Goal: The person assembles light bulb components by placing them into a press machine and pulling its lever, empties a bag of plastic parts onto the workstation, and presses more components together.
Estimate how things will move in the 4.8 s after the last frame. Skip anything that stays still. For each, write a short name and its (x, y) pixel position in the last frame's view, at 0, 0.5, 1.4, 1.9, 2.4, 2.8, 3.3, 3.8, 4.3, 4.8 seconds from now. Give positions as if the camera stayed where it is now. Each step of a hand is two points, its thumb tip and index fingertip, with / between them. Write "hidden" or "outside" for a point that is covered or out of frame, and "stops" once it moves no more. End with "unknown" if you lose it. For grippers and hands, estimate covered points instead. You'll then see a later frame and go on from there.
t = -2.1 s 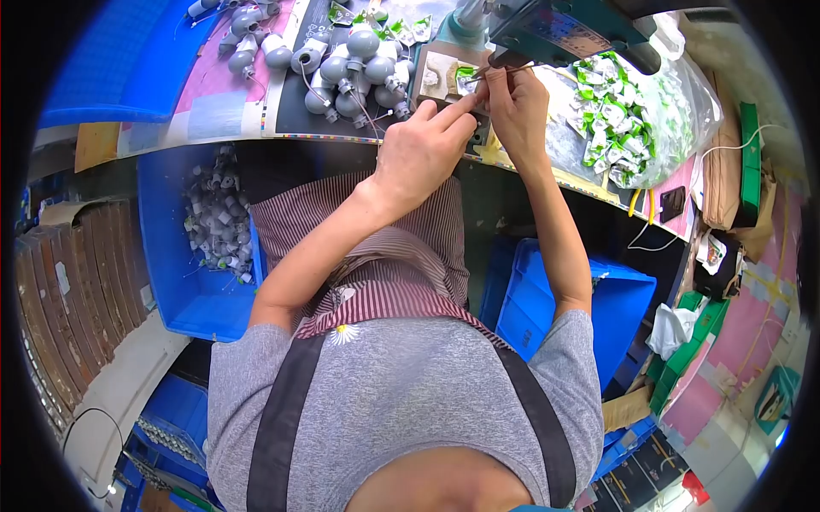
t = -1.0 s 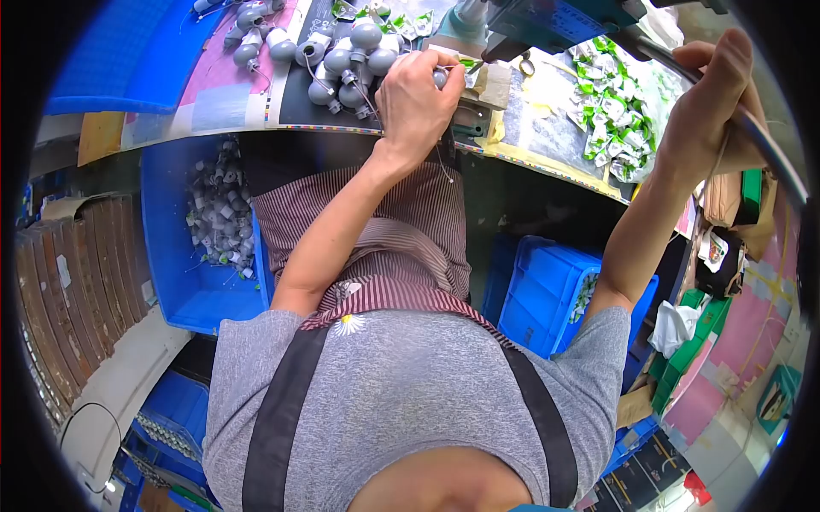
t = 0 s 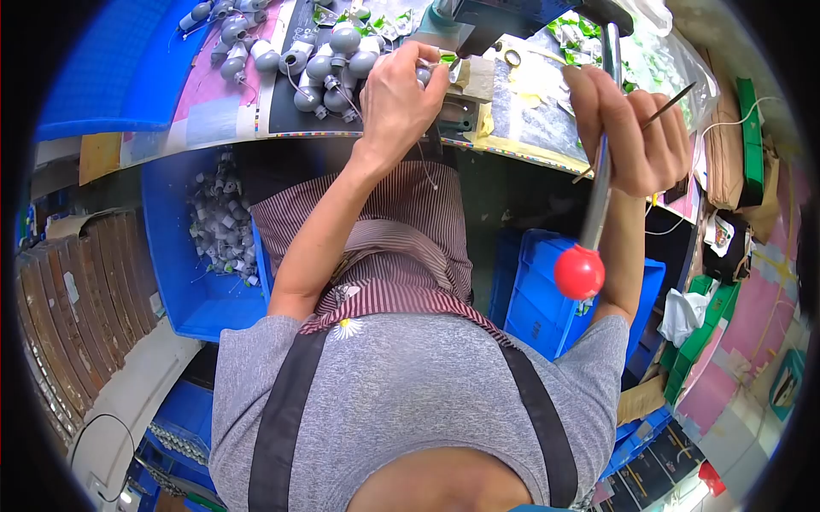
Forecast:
metal press lever with red knob: (602, 173) (733, 148) hidden hidden hidden hidden hidden hidden hidden hidden
thin stick tool: (643, 124) (608, 103) (581, 89) (596, 105) (557, 107) (511, 112) (533, 63) (556, 55) (509, 55) (502, 53)
gray bulb component with wire: hidden hidden (225, 66) (266, 57) (218, 61) (266, 61) (386, 58) (401, 78) hidden hidden
green and white plastic part: hidden hidden hidden hidden hidden (470, 72) (449, 65) stops
left hand: (442, 66)/(432, 61) (438, 67)/(428, 62) (293, 7)/(277, 11) (275, 59)/(259, 56) (216, 45)/(236, 37) (254, 15)/(277, 10) (424, 53)/(419, 51) (435, 79)/(431, 75) (450, 117)/(446, 112) (452, 109)/(449, 104)
right hand: (580, 64)/(590, 69) (654, 46)/(634, 29) (564, 83)/(578, 71) (586, 84)/(590, 88) (568, 94)/(565, 84) (477, 85)/(487, 76) (539, 57)/(525, 58) (537, 39)/(531, 56) (487, 42)/(471, 62) (485, 41)/(471, 56)

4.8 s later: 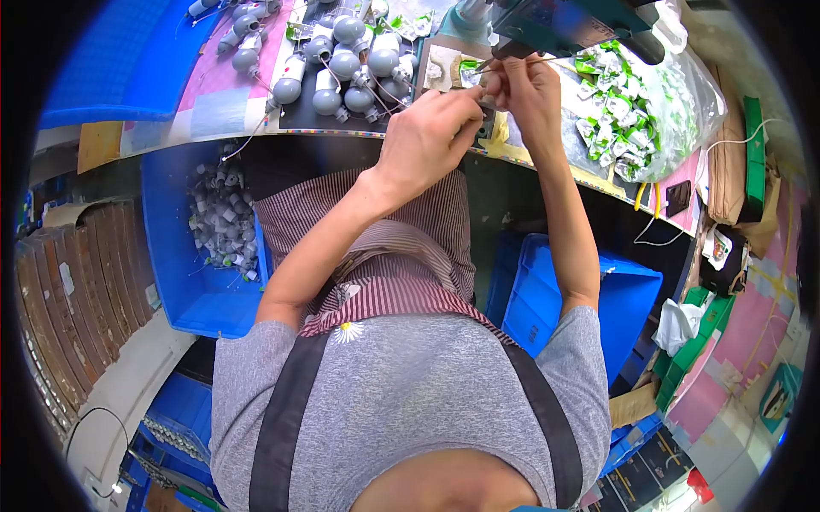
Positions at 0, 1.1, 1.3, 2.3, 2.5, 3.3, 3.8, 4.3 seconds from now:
metal press lever with red knob: hidden (755, 117) (754, 107) (605, 175) (641, 189) hidden hidden hidden
thin stick tool: (525, 64) (734, 159) (744, 165) (631, 151) (669, 152) hidden hidden (583, 155)
gray bulb component with wire: hidden (439, 83) (437, 84) (445, 82) (444, 81) (346, 41) hidden hidden
green and white plastic part: (471, 70) (471, 70) (471, 70) (471, 70) (471, 70) (370, 3) hidden hidden
gray bulb component with wire: (246, 55) (246, 55) (246, 55) (246, 55) (246, 55) (246, 55) (247, 53) (234, 90)
left hand: (473, 118)/(471, 112) (467, 70)/(461, 68) (464, 72)/(462, 73) (463, 74)/(457, 70) (463, 74)/(457, 69) (391, 22)/(387, 25) (249, 64)/(227, 56) (212, 69)/(246, 39)

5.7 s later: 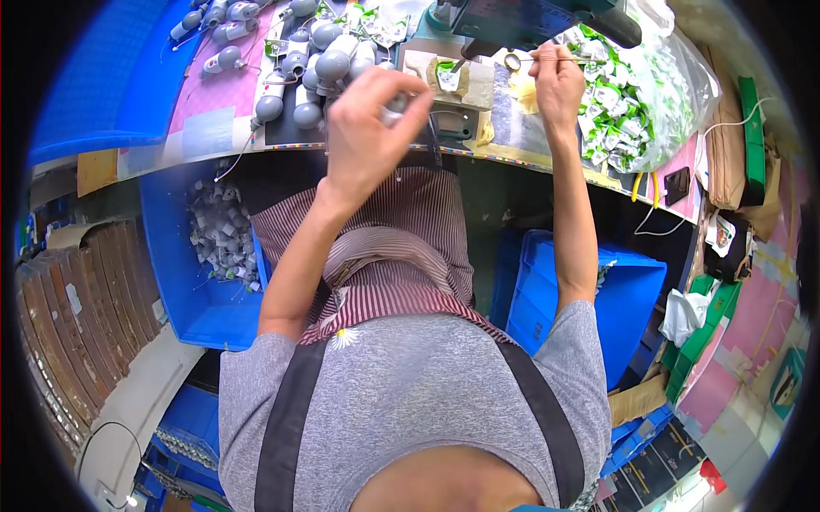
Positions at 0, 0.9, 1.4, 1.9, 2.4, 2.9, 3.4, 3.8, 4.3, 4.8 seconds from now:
metal press lever with red knob: hidden hidden hidden outside (687, 178) (586, 170) outside hidden hidden hidden
thin stick tool: (559, 59) (501, 62) (505, 61) (561, 106) (646, 209) (619, 154) (494, 100) (408, 81) (336, 75) (361, 76)
gray bulb component with wire: (397, 104) (420, 122) (431, 132) (410, 85) (416, 85) (423, 82) (420, 82) hidden hidden hidden
left hand: (427, 98)/(420, 88) (444, 131)/(440, 124) (449, 119)/(443, 112) (435, 74)/(423, 71) (438, 73)/(425, 68) (441, 74)/(429, 64) (439, 76)/(431, 68) (347, 14)/(336, 14) (306, 43)/(280, 21) (349, 23)/(312, 17)
right hand: (543, 43)/(532, 58) (472, 51)/(464, 69) (496, 45)/(476, 59) unknown

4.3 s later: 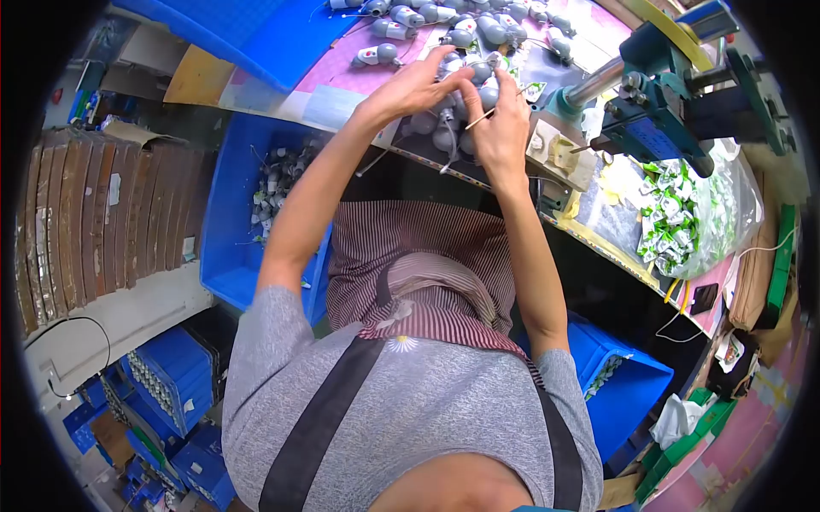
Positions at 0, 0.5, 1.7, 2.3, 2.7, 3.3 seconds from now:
thin stick tool: (484, 116) (507, 127) (496, 133) (493, 134) (505, 129) (486, 137)
bunch of gray bulb components: (455, 109) (467, 115) (467, 104) (465, 109) (462, 115) (447, 138)
gray bulb component with wire: hidden hidden hidden (425, 45) (435, 88) hidden
left hand: (468, 77)/(446, 45) (510, 79)/(470, 54) (462, 23)/(463, 7) (463, 35)/(452, 45) (480, 73)/(470, 78) (436, 87)/(460, 101)
right hand: (460, 89)/(503, 72) (492, 85)/(512, 80) (482, 94)/(509, 82) (480, 96)/(509, 82) (486, 90)/(512, 82) (460, 97)/(484, 81)

